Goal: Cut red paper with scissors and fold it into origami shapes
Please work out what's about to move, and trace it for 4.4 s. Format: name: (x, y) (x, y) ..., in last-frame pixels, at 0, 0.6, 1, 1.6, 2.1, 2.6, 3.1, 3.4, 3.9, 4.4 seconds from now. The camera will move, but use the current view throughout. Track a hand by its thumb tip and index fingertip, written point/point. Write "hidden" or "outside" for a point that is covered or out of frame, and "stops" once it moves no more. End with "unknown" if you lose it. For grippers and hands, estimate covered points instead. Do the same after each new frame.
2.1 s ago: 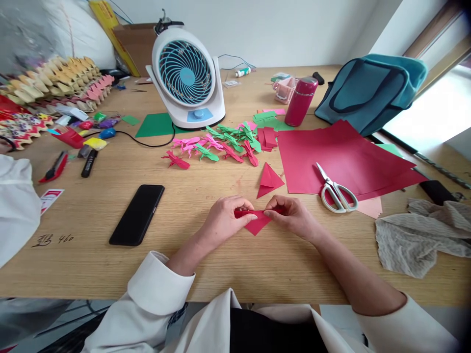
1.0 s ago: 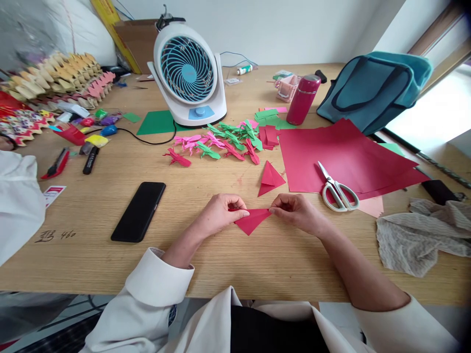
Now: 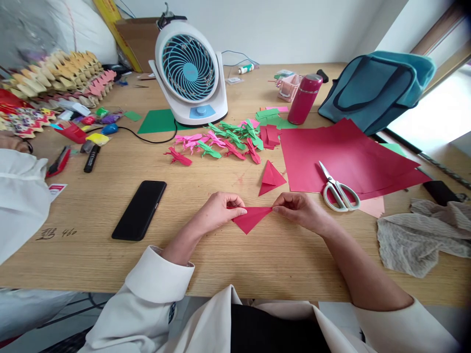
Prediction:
left hand: (247, 211)/(244, 214) (245, 213)/(245, 216) (245, 215)/(244, 215) (247, 218)/(253, 220) (256, 238)/(258, 216) (255, 238)/(258, 217) (256, 237)/(257, 216) (255, 236)/(257, 216) (255, 237)/(254, 218) (247, 238)/(245, 221)
right hand: (273, 208)/(277, 213) (277, 212)/(279, 216) (276, 211)/(277, 214) (275, 220)/(265, 224) (277, 225)/(262, 218) (274, 226)/(260, 216) (275, 229)/(261, 216) (274, 228)/(260, 216) (276, 227)/(262, 216) (279, 226)/(267, 214)

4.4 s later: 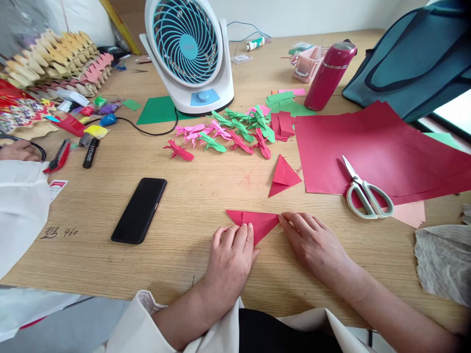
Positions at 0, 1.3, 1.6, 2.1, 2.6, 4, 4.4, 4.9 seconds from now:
red folded paper triangle: (256, 222) (264, 229) (270, 218) (266, 211) (268, 214) (258, 198) (263, 203) (266, 205)
left hand: (255, 246)/(253, 226) (254, 228)/(253, 222) (266, 212)/(265, 198) (282, 214)/(275, 215) (286, 219)/(275, 222) (272, 206)/(265, 201) (284, 216)/(273, 212) (277, 214)/(268, 200)
right hand: (292, 233)/(279, 219) (288, 228)/(284, 216) (290, 220)/(293, 228) (286, 221)/(289, 229) (285, 222)/(286, 230) (287, 217)/(295, 225) (282, 219)/(288, 226) (281, 221)/(289, 228)

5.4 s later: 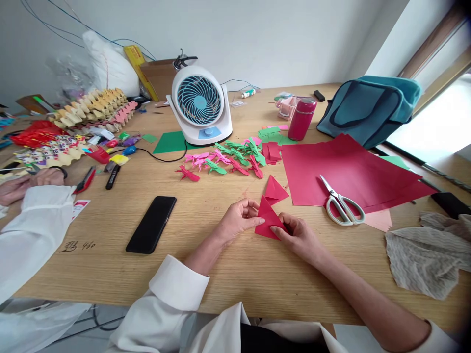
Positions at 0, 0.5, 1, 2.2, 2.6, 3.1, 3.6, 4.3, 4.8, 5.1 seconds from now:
red folded paper triangle: (267, 220) (256, 209) (257, 218) (272, 221) (272, 224) (272, 226) (272, 229) stops
left hand: (267, 222)/(260, 210) (249, 204)/(245, 200) (250, 210)/(246, 210) (268, 219)/(264, 227) (266, 221)/(262, 230) (264, 220)/(262, 230) (266, 223)/(263, 232) (265, 223)/(262, 234) (269, 223)/(267, 228) (268, 221)/(264, 228)
right hand: (270, 227)/(279, 235) (275, 223)/(283, 232) (277, 223)/(274, 215) (275, 221)/(275, 220) (274, 221)/(275, 222) (278, 218)/(279, 218) (278, 217)/(276, 226) (274, 222)/(276, 224) stops

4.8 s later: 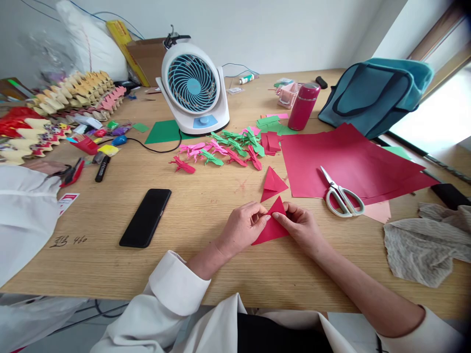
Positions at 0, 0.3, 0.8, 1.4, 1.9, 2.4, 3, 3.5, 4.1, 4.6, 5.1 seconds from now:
red folded paper triangle: (272, 225) (270, 222) (269, 219) (268, 220) (270, 218) (274, 216) (271, 219) (272, 215) (276, 211) (280, 208) (276, 212)
left hand: (268, 216)/(266, 221) (266, 214)/(263, 220) (266, 212)/(259, 219) (266, 211)/(258, 218) (267, 212)/(260, 219) (269, 212)/(261, 218) (268, 212)/(260, 219) (274, 222)/(271, 223) (273, 223)/(267, 229) (271, 222)/(261, 229) (272, 219)/(256, 229)
right hand: (274, 214)/(276, 216) (273, 214)/(275, 217) (276, 214)/(279, 220) (274, 213)/(278, 221) (270, 221)/(271, 223) (267, 226)/(267, 224) (273, 216)/(273, 221) (276, 210)/(281, 221) (281, 209)/(285, 219) (286, 206)/(284, 212) (282, 208)/(284, 219)

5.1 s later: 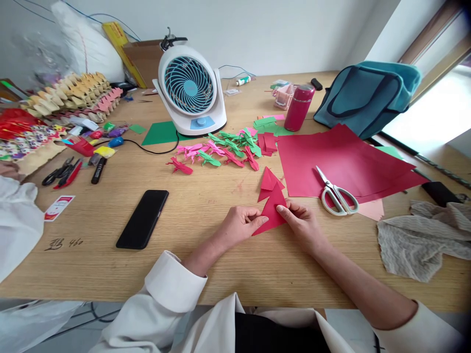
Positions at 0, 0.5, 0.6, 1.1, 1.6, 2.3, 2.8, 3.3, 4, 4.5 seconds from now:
red folded paper triangle: (272, 212) (268, 218) (270, 216) (284, 202) (270, 214) (268, 214) (263, 202) (261, 208) stops
left hand: (268, 218)/(253, 229) (265, 214)/(250, 227) (265, 215)/(250, 228) (264, 215)/(259, 230) (267, 216)/(260, 222) (261, 212)/(259, 221) (256, 208)/(256, 214) (253, 209)/(254, 213) (255, 209)/(254, 215) (253, 209)/(251, 216)
right hand: (278, 208)/(280, 218) (274, 212)/(278, 222) (275, 210)/(279, 221) (291, 198)/(290, 208) (274, 210)/(277, 218) (269, 213)/(276, 218) (258, 208)/(262, 206) stops

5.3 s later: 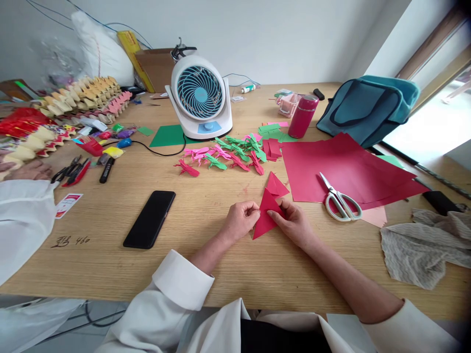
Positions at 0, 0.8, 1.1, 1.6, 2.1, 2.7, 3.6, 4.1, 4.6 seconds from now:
left hand: (258, 213)/(256, 219) (263, 209)/(264, 214) (261, 211)/(262, 216) (261, 212)/(260, 217) (262, 209)/(262, 214) (267, 211)/(266, 213) (272, 215)/(271, 209) (275, 217)/(271, 209) (264, 207)/(262, 200)
right hand: (268, 211)/(268, 211) (272, 210)/(271, 209) (271, 210)/(270, 210) (268, 212)/(269, 212) (273, 213)/(266, 216) (274, 215)/(265, 214) (275, 213)/(266, 212) (273, 213)/(265, 212) (276, 205)/(274, 194)

